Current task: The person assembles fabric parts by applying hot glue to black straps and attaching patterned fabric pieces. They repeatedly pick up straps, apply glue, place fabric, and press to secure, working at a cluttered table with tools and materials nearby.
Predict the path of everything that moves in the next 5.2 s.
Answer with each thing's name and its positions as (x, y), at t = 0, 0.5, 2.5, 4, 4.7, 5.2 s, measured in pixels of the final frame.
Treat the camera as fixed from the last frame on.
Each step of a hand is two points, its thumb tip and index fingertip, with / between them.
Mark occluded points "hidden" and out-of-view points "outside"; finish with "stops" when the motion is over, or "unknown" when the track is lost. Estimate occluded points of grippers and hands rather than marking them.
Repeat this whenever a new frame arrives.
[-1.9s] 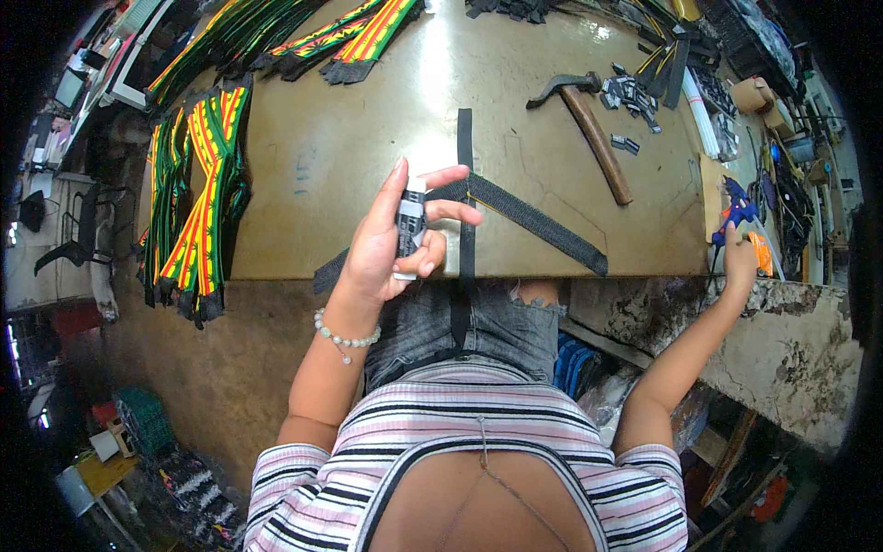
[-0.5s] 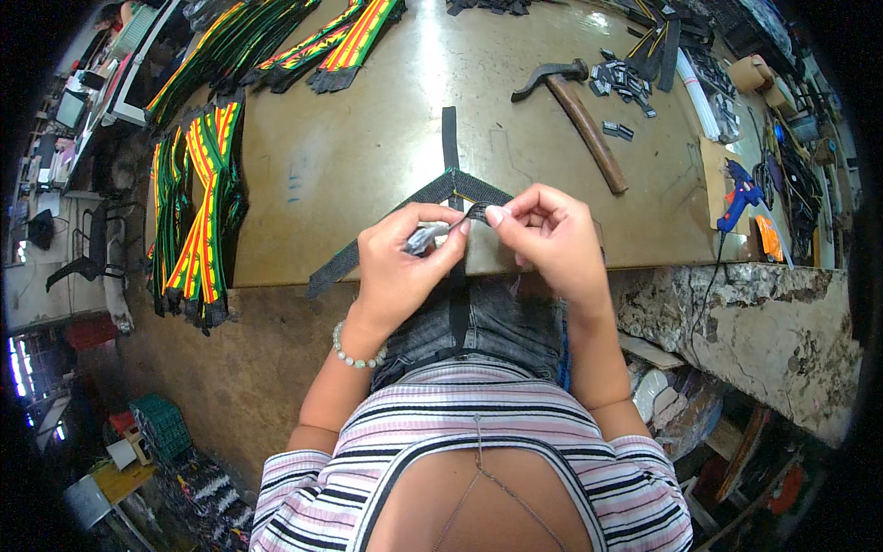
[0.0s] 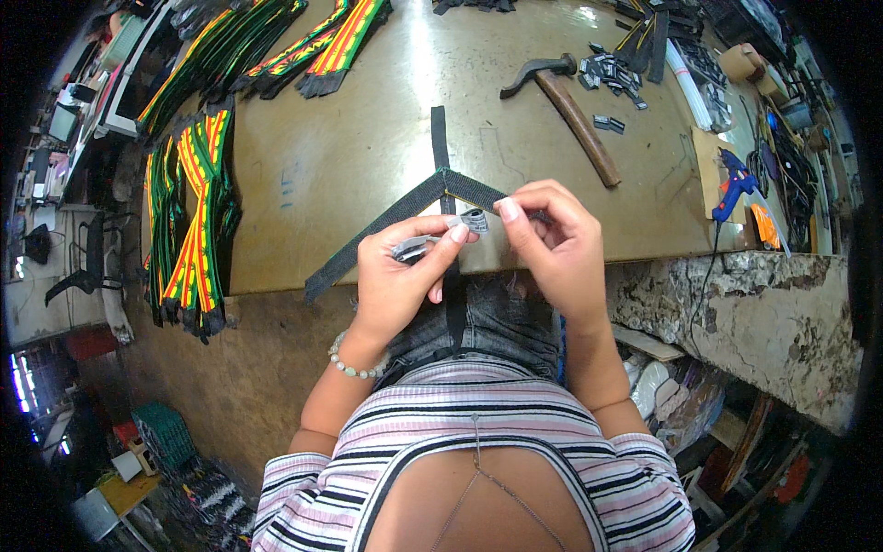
wooden-handled hammer: (570, 113) (570, 113) (570, 113) (493, 194) (540, 126) hidden
black V-shaped strap assembly: (446, 182) (446, 182) (445, 181) (447, 188) (453, 188) (444, 57)
bunch of small black-and-grey labels: (413, 248) (412, 251) (409, 187) (397, 181) (437, 193) (419, 240)
small black-and-grey label: (473, 221) (477, 227) (449, 177) (463, 192) hidden hidden
left hand: (458, 234)/(462, 220) (460, 235)/(461, 228) (437, 188)/(422, 183) (397, 191)/(397, 160) (452, 191)/(430, 175) (455, 223)/(430, 180)
right hand: (494, 216)/(491, 204) (484, 237)/(477, 221) (456, 190)/(474, 191) (508, 225)/(528, 225) (544, 163)/(558, 141) (489, 72)/(494, 59)

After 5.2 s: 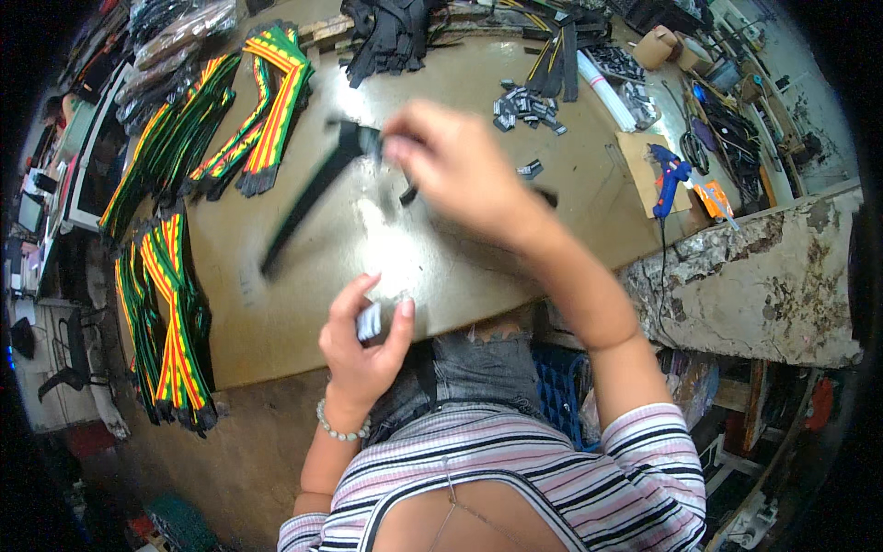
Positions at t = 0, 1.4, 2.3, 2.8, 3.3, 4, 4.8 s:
blue hot glue gun: (671, 174) (671, 174) (671, 174) (671, 174) (671, 174) (675, 165) (423, 196)
long black strap: hidden hidden (369, 198) (379, 235) (374, 243) (365, 249) (365, 249)
bunch of small black-and-grey labels: (368, 322) (345, 64) (335, 266) (385, 327) (389, 338) (386, 349) (389, 352)
left hand: (398, 299)/(366, 266) (352, 67)/(343, 67) (364, 246)/(365, 251) (400, 326)/(393, 310) (403, 338)/(398, 320) (407, 348)/(405, 332) (408, 348)/(407, 335)
right hand: (400, 149)/(403, 134) (509, 320)/(515, 309) (377, 218)/(361, 233) (358, 120)/(365, 116) (353, 150)/(350, 138) (658, 152)/(668, 162) (429, 216)/(439, 180)

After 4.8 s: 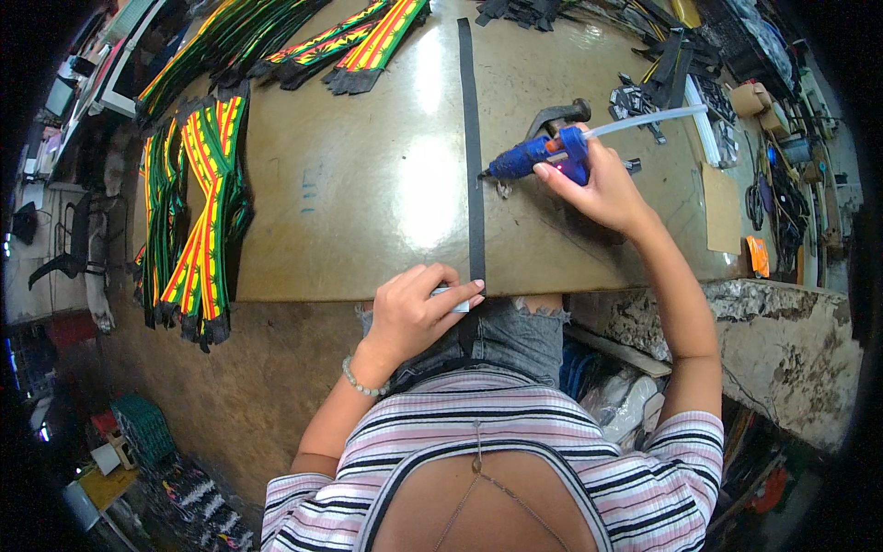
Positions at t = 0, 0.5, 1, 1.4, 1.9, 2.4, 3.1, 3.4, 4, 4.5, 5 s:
blue hot glue gun: (545, 153) (721, 143) (738, 217) (738, 217) (738, 217) (738, 217) (738, 217) (738, 217) (557, 139) (544, 144) (547, 165)
wooden-handled hammer: (573, 134) (573, 134) (584, 163) (616, 130) (617, 138) stops
green, yellow and red V-shaped fabric piece: hidden hidden outside outside (512, 99) (478, 175) (477, 173) (480, 181) stops
bunch of small black-and-grey labels: (453, 299) (451, 304) (390, 40) (352, 16) (319, 132) (434, 183) (451, 186) stops
left hand: (473, 301)/(478, 287) (477, 305)/(479, 269) (403, 41)/(379, 25) (405, 12)/(368, 11) (388, 91)/(354, 32) (455, 180)/(437, 174) (450, 195)/(461, 173) (451, 194)/(461, 170) (451, 193)/(455, 169) stops
right hand: (540, 174)/(554, 143) (704, 163)/(709, 157) (596, 208)/(602, 171) (583, 123)/(583, 89) (515, 141)/(468, 111) (491, 184)/(494, 170) (491, 184)/(482, 163) (724, 215)/(732, 237) (555, 159)/(575, 129) (538, 162)/(563, 128) (542, 186)/(563, 150)

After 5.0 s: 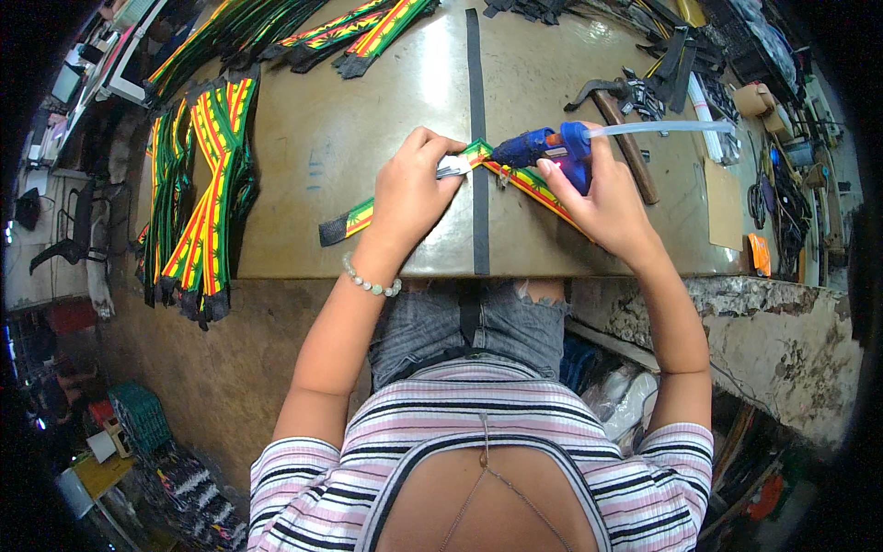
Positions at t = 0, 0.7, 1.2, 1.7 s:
blue hot glue gun: (550, 148) (706, 149) (739, 217) (739, 217)
bunch of small black-and-grey labels: (453, 167) (446, 166) (446, 193) (454, 203)
small folded grey label: (648, 155) (648, 155) (648, 155) (668, 142)
left hand: (454, 174)/(460, 150) (452, 174)/(454, 149) (449, 200)/(458, 171) (457, 208)/(465, 180)
right hand: (545, 170)/(566, 136) (694, 171)/(697, 167) (657, 165)/(655, 146) (672, 149)/(670, 139)

